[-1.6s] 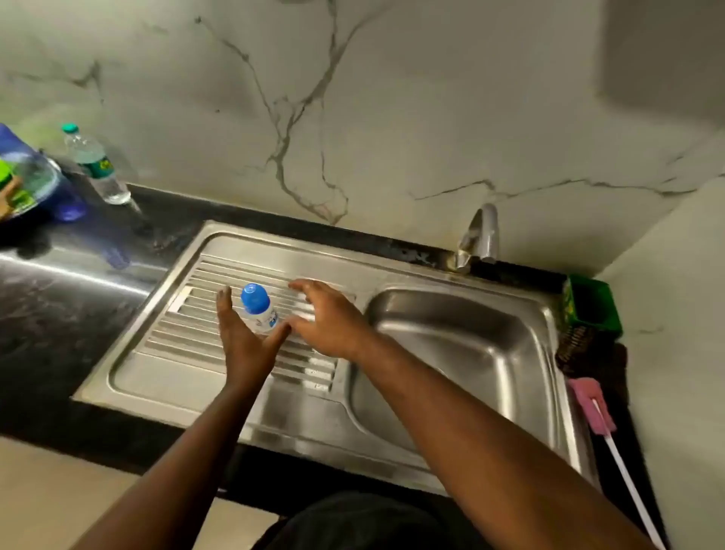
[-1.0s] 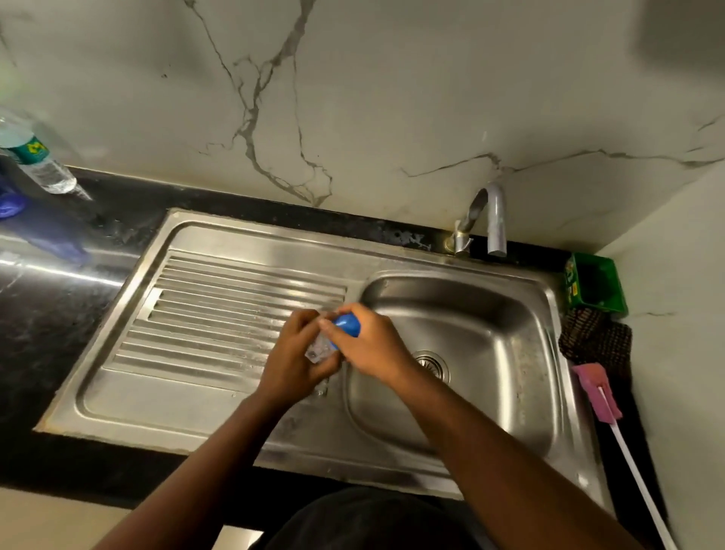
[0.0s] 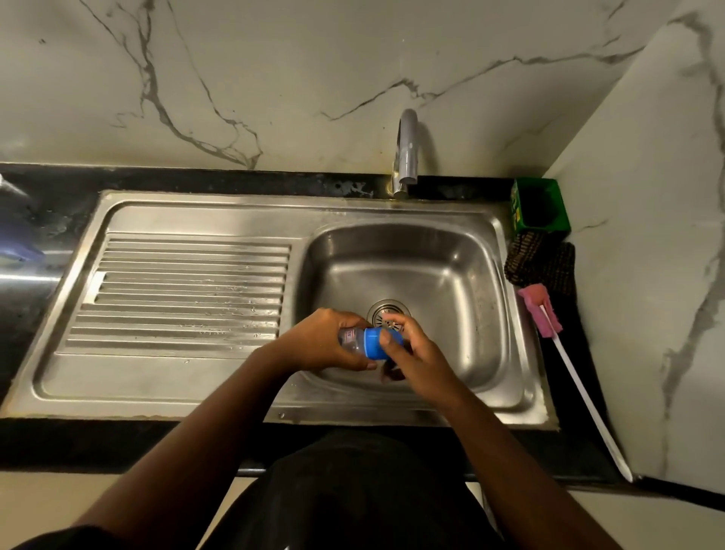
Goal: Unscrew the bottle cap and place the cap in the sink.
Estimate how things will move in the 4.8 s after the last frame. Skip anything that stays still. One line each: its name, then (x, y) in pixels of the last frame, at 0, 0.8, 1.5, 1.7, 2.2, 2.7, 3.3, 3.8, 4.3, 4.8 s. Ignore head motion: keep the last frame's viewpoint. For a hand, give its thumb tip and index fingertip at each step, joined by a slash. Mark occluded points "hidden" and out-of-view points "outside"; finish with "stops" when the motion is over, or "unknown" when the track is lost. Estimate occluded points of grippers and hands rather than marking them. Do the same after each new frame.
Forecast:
clear baby bottle: (350, 339) (345, 331) (341, 333) (347, 331) (343, 331) (345, 319) (352, 323) (344, 320) (349, 337) (346, 339)
dark blue dome cap: (389, 342) (382, 333) (377, 335) (384, 331) (379, 330) (380, 321) (440, 361) (439, 365) (438, 371) (436, 379)
light blue screw ring with nipple: (370, 342) (363, 334) (359, 335) (365, 333) (361, 333) (362, 320) (374, 319) (366, 314) (369, 332) (369, 340)
left hand: (373, 364)/(372, 339) (368, 356)/(370, 331) (362, 357)/(367, 324) (371, 354)/(372, 331) (365, 353)/(369, 325) (364, 340)/(369, 315) (375, 342)/(373, 313) (366, 338)/(361, 302) (366, 360)/(367, 332) (365, 358)/(360, 334)
right hand: (378, 338)/(378, 324) (369, 334)/(374, 328) (368, 353)/(366, 319) (367, 334)/(369, 319) (365, 323)/(374, 322) (363, 334)/(366, 310) (439, 357)/(448, 350) (405, 320)/(417, 330) (356, 331)/(371, 329) (356, 325)/(357, 343)

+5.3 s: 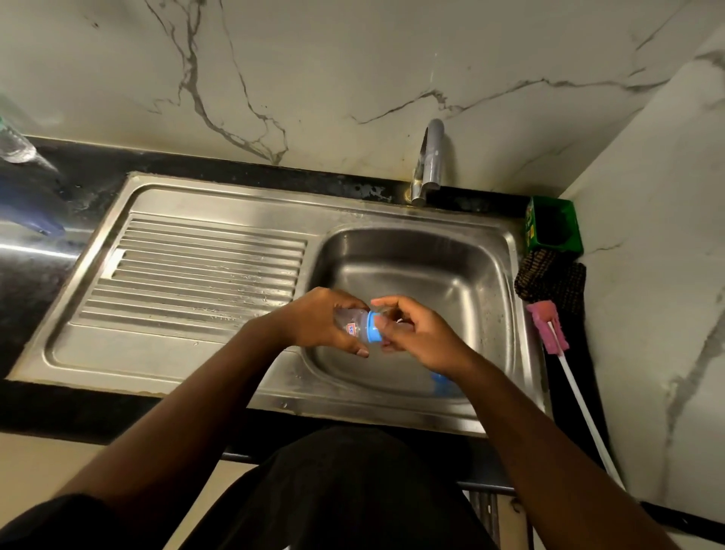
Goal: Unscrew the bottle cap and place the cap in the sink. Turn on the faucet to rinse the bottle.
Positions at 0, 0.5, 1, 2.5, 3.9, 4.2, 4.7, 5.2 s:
clear baby bottle: (352, 324) (352, 326) (354, 320) (397, 269) (408, 246) (407, 269) (402, 254) (408, 251)
light blue screw ring with nipple: (375, 327) (377, 324) (403, 312) (402, 369) stops
left hand: (366, 352)/(369, 318) (369, 354)/(369, 319) (368, 342)/(362, 310) (401, 209)/(395, 218) (408, 191)/(413, 196) (393, 232)/(396, 246) (402, 230)/(414, 236) (415, 217)/(421, 242)
right hand: (372, 321)/(373, 308) (370, 337)/(378, 316) (392, 319)/(398, 300) (383, 271)/(400, 262) (408, 239)/(412, 229) (418, 251)/(401, 263) (408, 225)/(414, 215) (415, 227)/(420, 219)

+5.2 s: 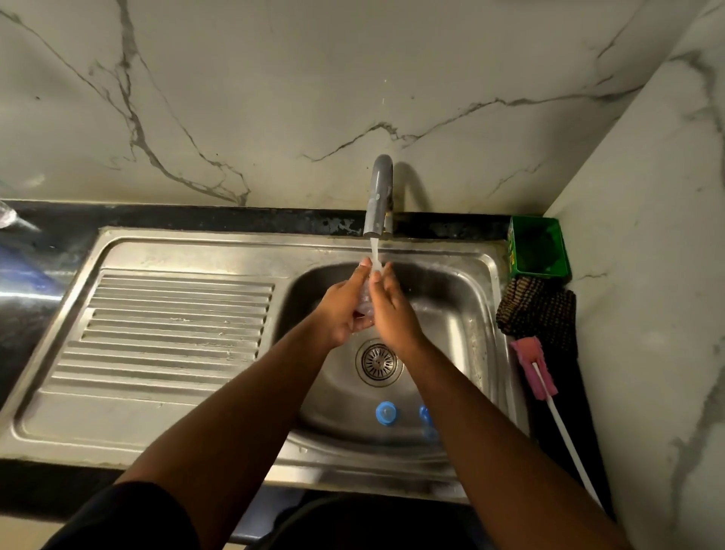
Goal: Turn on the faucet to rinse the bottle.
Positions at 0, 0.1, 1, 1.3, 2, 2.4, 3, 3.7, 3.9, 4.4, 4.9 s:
clear baby bottle: (367, 297) (362, 299) (359, 277) (374, 281) (357, 285) (382, 286) (382, 294) (380, 303) (386, 297) (378, 330) (361, 343)
left hand: (370, 261)/(384, 283) (361, 262)/(382, 283) (348, 262)/(380, 281) (372, 269)/(380, 283) (338, 265)/(369, 279) (367, 264)/(387, 276) (367, 232)/(378, 237) (379, 245)/(375, 246) (373, 252)/(371, 246) (376, 254)/(377, 248) (367, 343)/(362, 333)
right hand: (367, 274)/(381, 259) (357, 279)/(369, 258) (362, 278)/(369, 253) (382, 273)/(389, 256) (370, 288)/(361, 274) (364, 300)/(377, 277) (365, 305)/(383, 283) (366, 315)/(383, 295) (370, 307)/(389, 283) (385, 315)/(362, 333) (406, 345)/(400, 351)

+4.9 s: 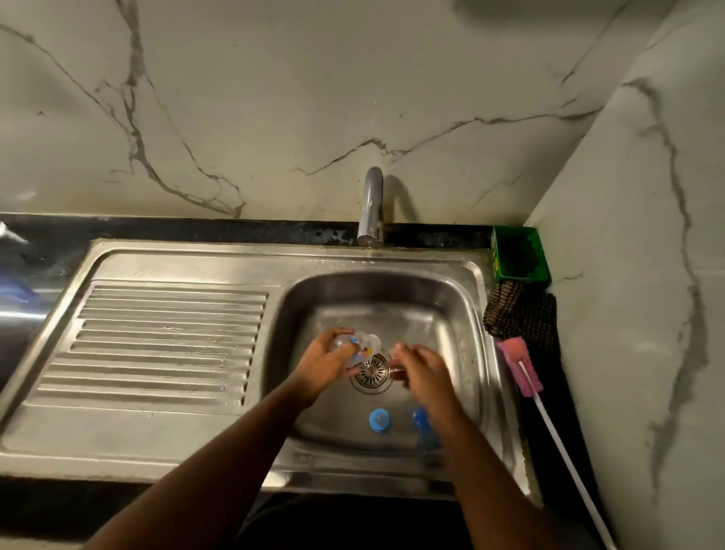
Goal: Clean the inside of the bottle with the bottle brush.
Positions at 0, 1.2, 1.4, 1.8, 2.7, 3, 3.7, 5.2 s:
clear baby bottle: (355, 346) (329, 337) (339, 331) (338, 336) (319, 331) (314, 327) (319, 329) (331, 326)
pink sponge bottle brush with white handle: (540, 406) (417, 368) (423, 366) (414, 376) (379, 349) (375, 345) (379, 348) (388, 339)
left hand: (360, 345)/(356, 337) (331, 320)/(334, 326) (341, 313)/(343, 320) (338, 315)/(343, 324) (316, 311)/(320, 316) (310, 306)/(315, 314) (315, 307)/(318, 312) (324, 304)/(332, 311)
right hand: (398, 347)/(392, 353) (368, 353)/(364, 335) (374, 346)/(374, 333) (369, 356)/(371, 345) (378, 353)/(381, 348) (382, 345)/(388, 348) (384, 349)/(381, 347) (385, 337)/(390, 343)

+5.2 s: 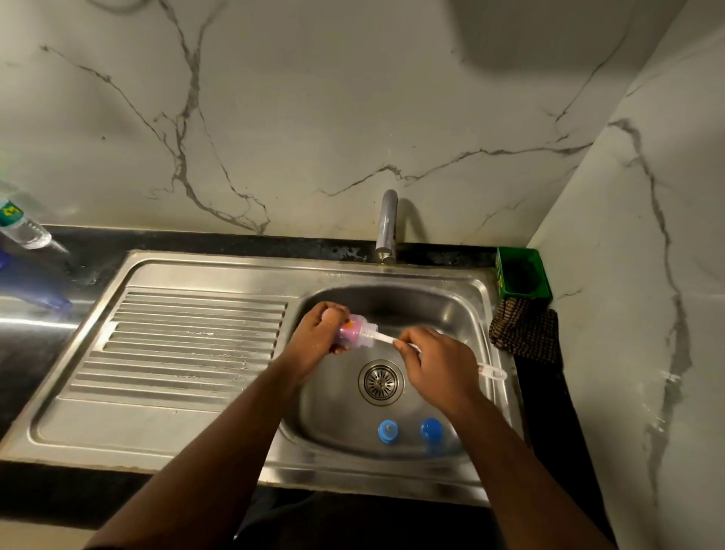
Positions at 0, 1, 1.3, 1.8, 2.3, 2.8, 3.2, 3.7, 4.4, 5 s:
clear baby bottle: (349, 330) (344, 321) (348, 327) (357, 318) (352, 323) (353, 313) (353, 324) (361, 310) (338, 311) (347, 292)
pink sponge bottle brush with white handle: (401, 344) (419, 344) (423, 345) (421, 333) (423, 337) (424, 331) (415, 353) (408, 342) (405, 331) (408, 321)
left hand: (344, 309)/(350, 316) (338, 301)/(343, 304) (346, 306)/(350, 313) (354, 296)/(359, 300) (355, 296)/(356, 307) (348, 288)/(352, 293) (356, 298)/(355, 300) (363, 293)/(356, 289) (345, 290)/(339, 293) (352, 274)/(345, 278)
right hand: (399, 341)/(403, 346) (425, 341)/(423, 337) (423, 344)/(417, 335) (420, 334)/(428, 333) (421, 336)/(424, 337) (422, 333)/(429, 332) (410, 347)/(409, 349) (403, 339)/(409, 345) (396, 329)/(403, 329) (400, 319)/(407, 325)

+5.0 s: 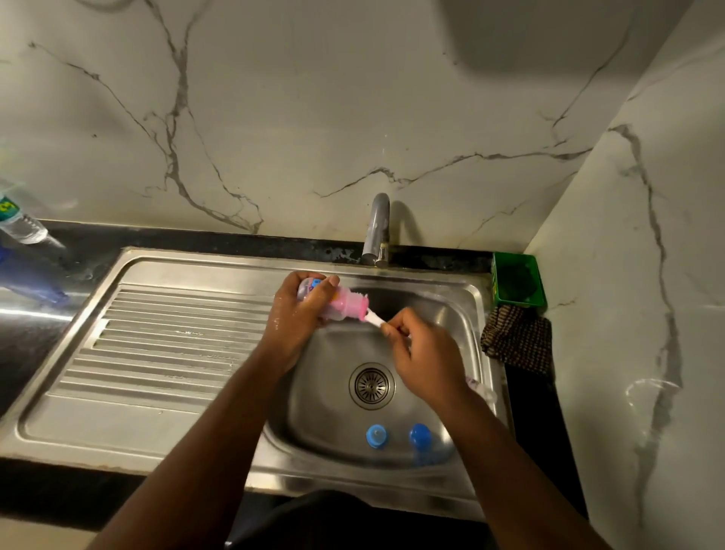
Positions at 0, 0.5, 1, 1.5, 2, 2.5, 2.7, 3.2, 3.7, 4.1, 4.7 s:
clear baby bottle: (331, 298) (317, 308) (327, 322) (330, 323) (334, 324) (320, 318) (317, 316) (319, 313) (320, 328) (330, 326) (324, 322)
pink sponge bottle brush with white handle: (392, 330) (384, 336) (389, 341) (390, 349) (393, 357) (422, 362) (423, 364) (428, 358) (421, 367) (412, 365) (419, 362)
left hand: (335, 281)/(329, 284) (317, 287)/(318, 287) (330, 300)/(330, 301) (333, 297)/(331, 303) (339, 297)/(337, 302) (325, 301)/(325, 295) (319, 297)/(320, 296) (328, 293)/(324, 294) (322, 304)/(320, 306) (335, 303)/(332, 305) (332, 301)/(327, 303)
right hand: (384, 327)/(392, 334) (376, 333)/(384, 338) (379, 336)/(386, 340) (372, 344)/(382, 346) (374, 343)/(368, 311) (365, 348)/(369, 320) (365, 350)/(376, 333) (377, 348)/(379, 326) (357, 355)/(354, 337) (360, 349)/(368, 334) (370, 349)/(377, 338)

